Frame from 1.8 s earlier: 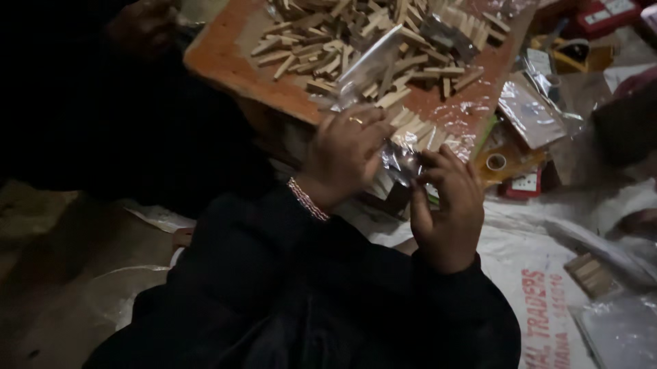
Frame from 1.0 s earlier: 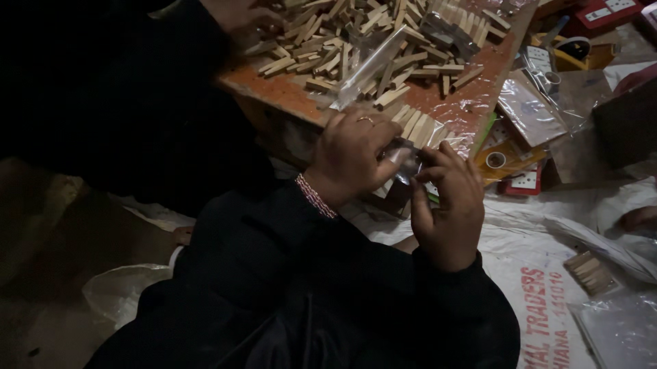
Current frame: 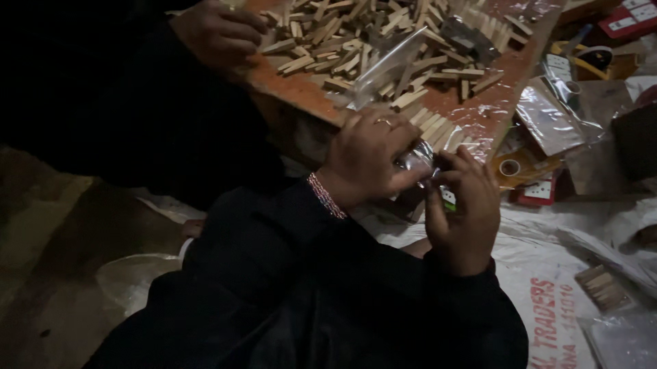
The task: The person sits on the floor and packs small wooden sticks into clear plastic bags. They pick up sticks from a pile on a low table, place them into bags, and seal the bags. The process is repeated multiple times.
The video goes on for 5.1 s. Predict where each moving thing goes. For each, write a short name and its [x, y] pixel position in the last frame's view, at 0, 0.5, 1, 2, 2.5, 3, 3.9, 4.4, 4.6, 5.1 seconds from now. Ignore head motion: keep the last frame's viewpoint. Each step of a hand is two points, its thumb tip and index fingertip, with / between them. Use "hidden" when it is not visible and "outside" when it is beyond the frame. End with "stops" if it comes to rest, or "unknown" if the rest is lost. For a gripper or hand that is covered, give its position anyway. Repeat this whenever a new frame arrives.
clear plastic bag of wooden sticks: [432, 146] [408, 152] [403, 152] [414, 155] [417, 155] [422, 157] [430, 157] [412, 158] [415, 157] [418, 153]
small wooden stick: hidden hidden [316, 102] [410, 169] [418, 162] [424, 154] hidden hidden hidden hidden
left hand: [421, 168]/[413, 134] [315, 95]/[311, 85] [308, 113]/[296, 109] [401, 188]/[392, 176] [407, 188]/[398, 175] [404, 177]/[408, 155] [411, 169]/[413, 158] [377, 158]/[371, 141] [316, 100]/[311, 91] [346, 87]/[342, 61]
right hand: [429, 183]/[437, 181] [417, 187]/[423, 184] [411, 188]/[417, 184] [413, 191]/[419, 189] [413, 191]/[419, 189] [415, 193]/[421, 192] [417, 194]/[420, 191] [420, 193]/[426, 192] [424, 191]/[429, 190] [425, 192]/[431, 191]

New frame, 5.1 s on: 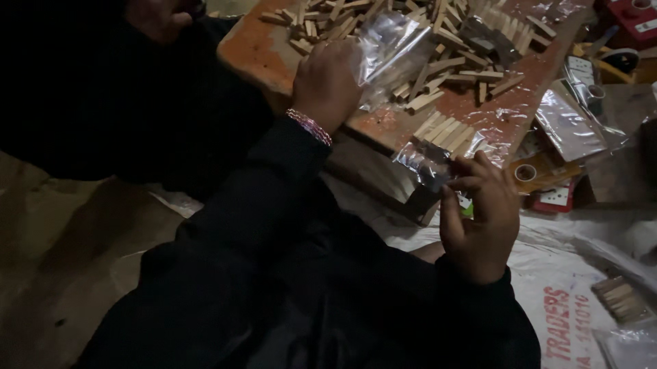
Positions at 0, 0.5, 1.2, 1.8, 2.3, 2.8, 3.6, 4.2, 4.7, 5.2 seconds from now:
small wooden stick: hidden [324, 62] [350, 305] [397, 208] [426, 167] [414, 143] [420, 138] [421, 134] stops
left hand: [358, 79]/[354, 51] [314, 65]/[311, 63] [347, 308]/[356, 294] [383, 221]/[387, 200] [415, 182]/[407, 181] [409, 166]/[402, 157] [405, 168]/[408, 152] [402, 160]/[404, 145] [401, 163]/[392, 160] [408, 158]/[410, 137]

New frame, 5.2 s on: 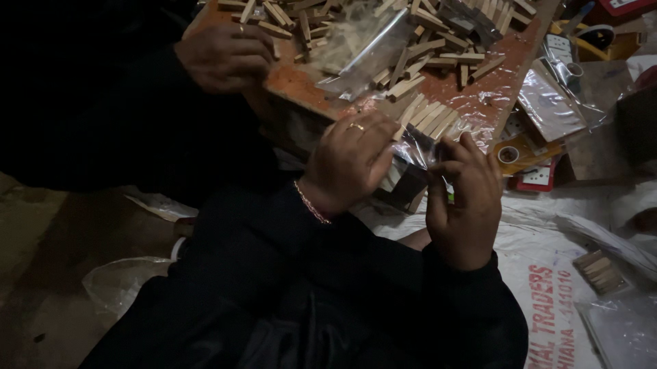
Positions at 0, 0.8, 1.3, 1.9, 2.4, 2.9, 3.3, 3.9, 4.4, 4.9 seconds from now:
clear plastic bag of wooden sticks: [428, 131] [424, 133] [426, 128] [426, 135] [429, 135] [430, 136] [436, 135] [439, 135] [446, 128] [449, 127]
small wooden stick: hidden hidden hidden hidden [387, 141] [418, 170] [436, 155] [444, 147] [454, 134] hidden
left hand: [394, 147]/[394, 124] [398, 143]/[396, 130] [399, 145]/[391, 138] [397, 102]/[383, 93] [368, 156]/[356, 151] [403, 187]/[387, 182] [427, 173]/[413, 163] [430, 166]/[421, 155] [444, 157]/[441, 146] [442, 160]/[441, 144]
right hand: [432, 173]/[434, 171] [427, 176]/[430, 173] [430, 170]/[433, 167] [429, 175]/[436, 169] [437, 176]/[450, 175] stops

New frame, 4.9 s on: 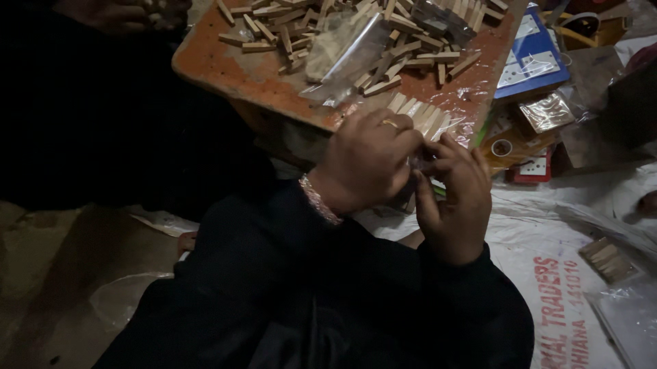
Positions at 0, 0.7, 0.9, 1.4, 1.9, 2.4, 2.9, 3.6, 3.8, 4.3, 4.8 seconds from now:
clear plastic bag of wooden sticks: [421, 123] [409, 132] stops
small wooden stick: [382, 87] [382, 87] [382, 87] [363, 100] [343, 113] [356, 104] [373, 107] [300, 41] [306, 41] [344, 111] [392, 176]
left hand: [417, 154]/[415, 140] [377, 87]/[372, 68] [369, 83]/[374, 63] [395, 90]/[394, 83] [338, 125]/[332, 106] [341, 114]/[339, 104] [351, 105]/[354, 104] [286, 48]/[296, 42] [292, 50]/[302, 47] [331, 126]/[327, 122] [384, 191]/[375, 185]

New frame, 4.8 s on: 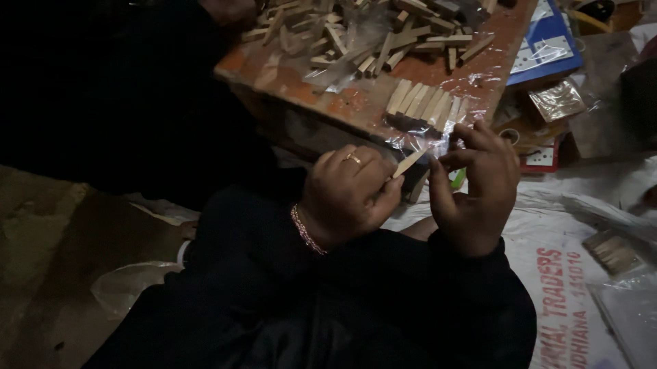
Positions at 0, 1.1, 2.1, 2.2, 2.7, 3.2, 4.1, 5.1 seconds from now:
clear plastic bag of wooden sticks: [424, 117] [424, 116] [429, 111] [430, 109] [428, 112] [428, 114] [427, 113] [437, 108]
small wooden stick: [410, 162] [436, 138] [441, 132] [439, 133] [438, 131] [439, 134] [438, 125] [452, 115]
left hand: [397, 179]/[387, 172] [420, 163]/[421, 154] [427, 156]/[430, 133] [426, 156]/[430, 134] [426, 157]/[412, 154] [429, 162]/[421, 153] [430, 154]/[422, 143] [442, 133]/[434, 123]

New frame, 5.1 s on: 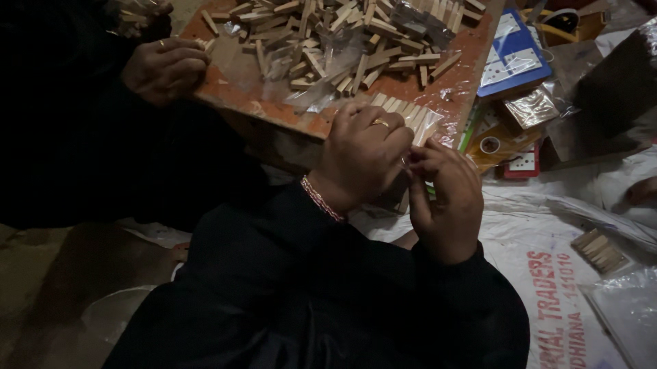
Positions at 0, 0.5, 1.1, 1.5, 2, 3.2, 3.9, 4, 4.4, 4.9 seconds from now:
clear plastic bag of wooden sticks: [407, 123] [399, 133] [394, 133] [392, 132] [396, 129] [396, 125] [399, 123] [399, 122] [401, 123] [394, 130]
small wooden stick: [373, 77] [373, 77] [367, 86] [363, 92] [395, 160] [408, 147] hidden hidden hidden hidden
left hand: [413, 145]/[405, 137] [375, 123]/[371, 111] [360, 76]/[359, 77] [359, 107]/[345, 108] [377, 183]/[374, 171] [399, 163]/[398, 148] [405, 161]/[411, 138] [405, 159]/[410, 139] [411, 148]/[406, 141] [382, 141]/[376, 118]

